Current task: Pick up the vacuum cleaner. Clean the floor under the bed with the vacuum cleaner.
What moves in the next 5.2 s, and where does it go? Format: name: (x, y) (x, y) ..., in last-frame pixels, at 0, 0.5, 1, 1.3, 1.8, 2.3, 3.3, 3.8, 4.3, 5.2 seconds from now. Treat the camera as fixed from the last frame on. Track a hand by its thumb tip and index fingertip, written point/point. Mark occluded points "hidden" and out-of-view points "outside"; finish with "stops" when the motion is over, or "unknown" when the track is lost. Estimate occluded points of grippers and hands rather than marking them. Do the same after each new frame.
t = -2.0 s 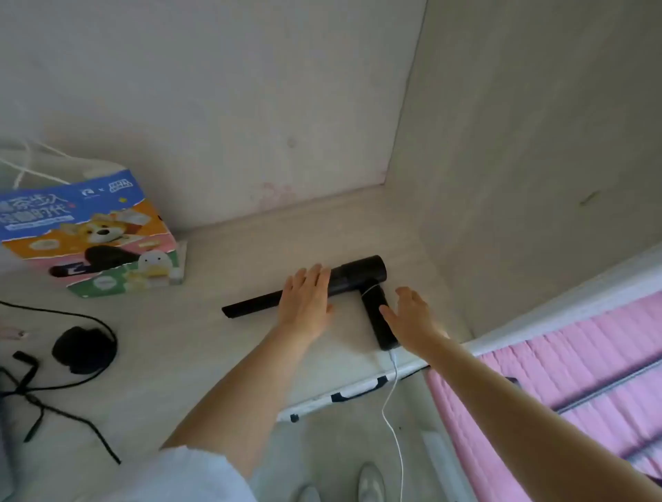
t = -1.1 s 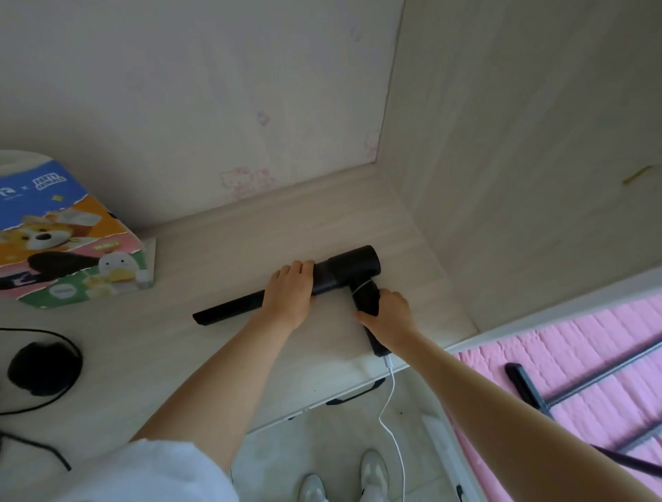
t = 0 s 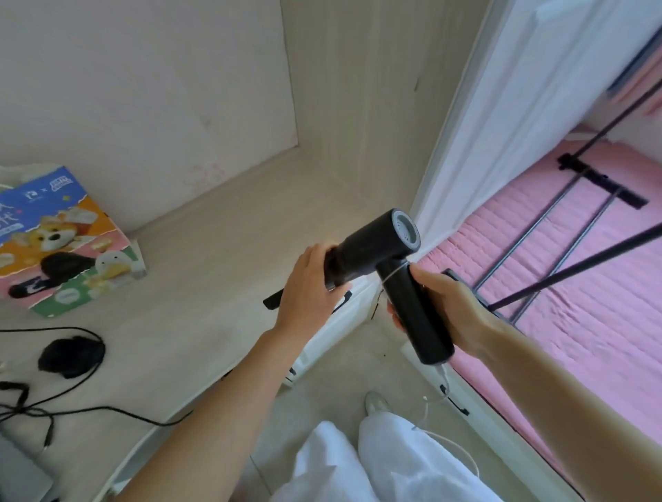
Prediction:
black handheld vacuum cleaner: (357, 255) (405, 264) (483, 270) (490, 288) (424, 339) (396, 348) (379, 372) (377, 370) (375, 358) (389, 347)
left hand: (348, 284)/(341, 252) (386, 292)/(384, 257) (464, 297)/(462, 268) (475, 311)/(468, 286) (416, 318)/(419, 303) (413, 318)/(415, 306) (416, 321)/(419, 306) (415, 323)/(418, 306) (413, 320)/(416, 306) (416, 314)/(422, 302)
right hand: (406, 272)/(388, 295) (452, 284)/(432, 308) (517, 283)/(508, 303) (508, 303)/(510, 318) (432, 354)/(435, 357) (402, 359)/(407, 360) (387, 381)/(387, 376) (384, 379)/(383, 372) (381, 368)/(381, 360) (393, 360)/(396, 360)

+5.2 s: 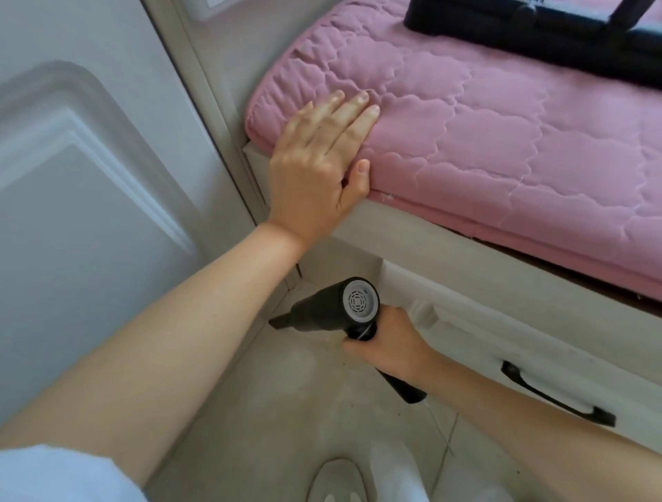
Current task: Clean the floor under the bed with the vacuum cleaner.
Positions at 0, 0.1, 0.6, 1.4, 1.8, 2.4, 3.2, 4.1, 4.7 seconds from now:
black handheld vacuum cleaner: (327, 309) (327, 305) (343, 290) (356, 293) (360, 297) (354, 306) (333, 332) (359, 366) (348, 405)
right hand: (350, 343)/(358, 339) (351, 340)/(356, 335) (365, 325)/(368, 310) (375, 323)/(376, 305) (378, 328)/(385, 320) (373, 334)/(376, 323) (355, 360)/(359, 354) (391, 393)/(393, 381) (393, 431)/(394, 423)

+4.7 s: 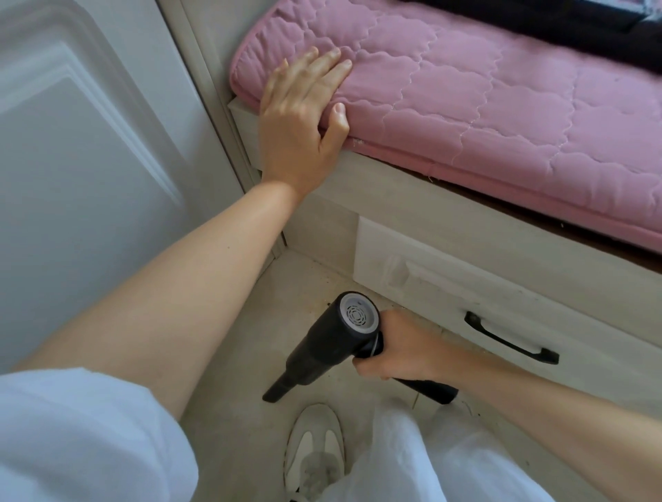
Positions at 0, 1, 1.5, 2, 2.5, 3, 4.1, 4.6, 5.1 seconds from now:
black handheld vacuum cleaner: (325, 342) (349, 289) (355, 279) (351, 264) (352, 264) (378, 278) (387, 308) (387, 329) (387, 363)
left hand: (332, 99)/(341, 59) (332, 99)/(342, 60) (332, 99)/(341, 59) (332, 99)/(342, 60) (333, 98)/(342, 60) (333, 93)/(342, 53) (378, 115)/(389, 75) stops
right hand: (364, 364)/(364, 355) (372, 315)/(372, 304) (375, 305)/(379, 298) (369, 289)/(370, 270) (369, 287)/(374, 262) (399, 303)/(403, 284) (414, 339)/(420, 329) (425, 361)/(433, 347) (434, 386)/(439, 376)

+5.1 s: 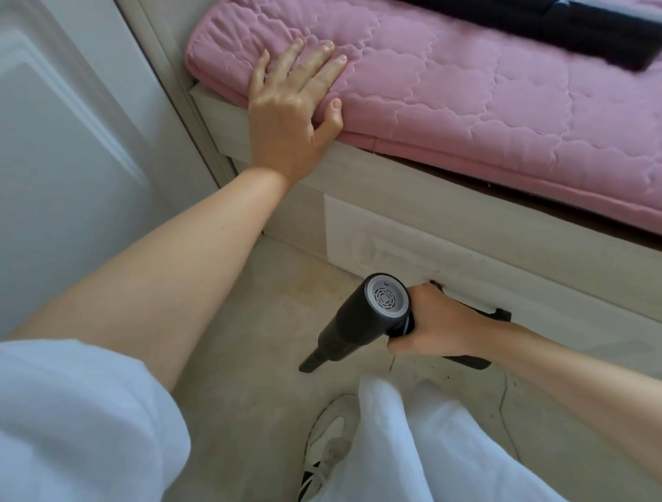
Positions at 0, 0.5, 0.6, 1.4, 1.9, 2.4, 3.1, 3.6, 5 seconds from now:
black handheld vacuum cleaner: (352, 325) (331, 323) (334, 313) (366, 294) (324, 317) (372, 300) (379, 288) (373, 284) (394, 281)
left hand: (328, 93)/(337, 56) (328, 92)/(335, 56) (328, 92)/(335, 56) (329, 91)/(336, 56) (328, 91)/(337, 57) (329, 92)/(336, 55) (327, 92)/(334, 55) (327, 93)/(333, 54) (344, 87)/(353, 51)
right hand: (394, 342)/(397, 331) (369, 341)/(370, 328) (369, 334)/(371, 325) (399, 319)/(401, 305) (358, 342)/(365, 330) (404, 325)/(406, 312) (409, 319)/(411, 307) (404, 316)/(403, 299) (423, 312)/(419, 289)

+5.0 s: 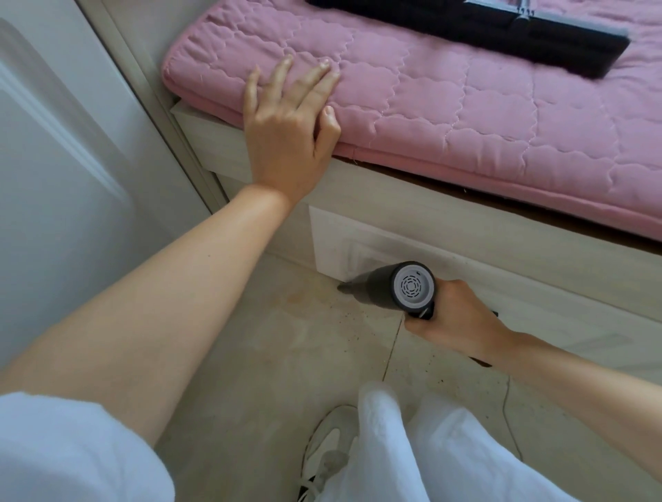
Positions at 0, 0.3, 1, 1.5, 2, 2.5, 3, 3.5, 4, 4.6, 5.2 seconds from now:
black handheld vacuum cleaner: (382, 288) (388, 292) (382, 303) (383, 328) (392, 340) (395, 337) (410, 330) (408, 313) (403, 300) (411, 303) (367, 309)
left hand: (321, 102)/(329, 68) (348, 120)/(358, 85) (347, 121)/(357, 88) (347, 121)/(357, 89) (346, 122)/(356, 89) (347, 121)/(357, 87) (345, 122)/(355, 87) (344, 123)/(354, 89) (340, 125)/(351, 93) (361, 116)/(370, 81) (410, 143)/(417, 108)
right hand: (411, 317)/(406, 294) (416, 320)/(414, 305) (412, 330)/(415, 321) (420, 350)/(422, 340) (430, 359)/(432, 348) (433, 358)/(434, 346) (450, 353)/(453, 342) (446, 339)/(449, 327) (434, 330)/(438, 314) (440, 340)/(446, 321) (380, 339)/(392, 317)

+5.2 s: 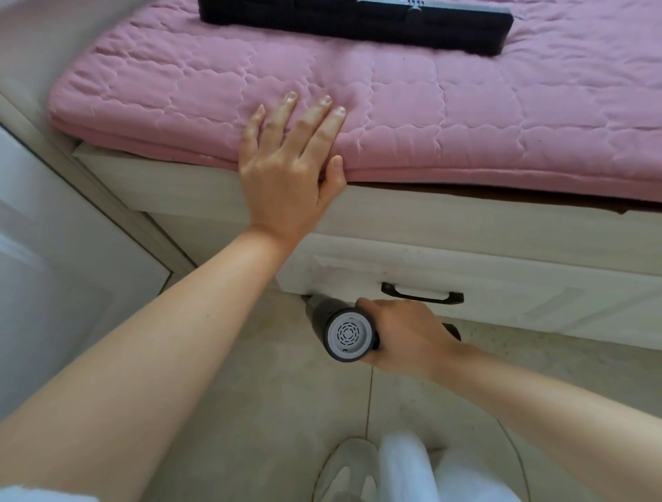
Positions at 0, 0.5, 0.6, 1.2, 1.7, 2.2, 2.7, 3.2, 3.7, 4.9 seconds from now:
black handheld vacuum cleaner: (332, 320) (386, 308) (395, 311) (405, 311) (400, 319) (392, 313) (413, 332) (414, 338) (423, 384) (457, 355)
left hand: (331, 143)/(332, 108) (329, 141)/(330, 105) (328, 142)/(329, 106) (330, 141)/(331, 105) (330, 140)/(331, 106) (330, 141)/(331, 106) (328, 142)/(331, 105) (327, 142)/(330, 105) (326, 144)/(331, 106) (370, 140)/(372, 104)
right hand: (352, 348)/(359, 322) (420, 338)/(410, 307) (430, 342)/(421, 313) (445, 342)/(453, 328) (443, 348)/(453, 335) (433, 344)/(435, 331) (458, 360)/(461, 351) (461, 366)/(458, 355) (484, 403)/(489, 383) (514, 379)/(522, 365)

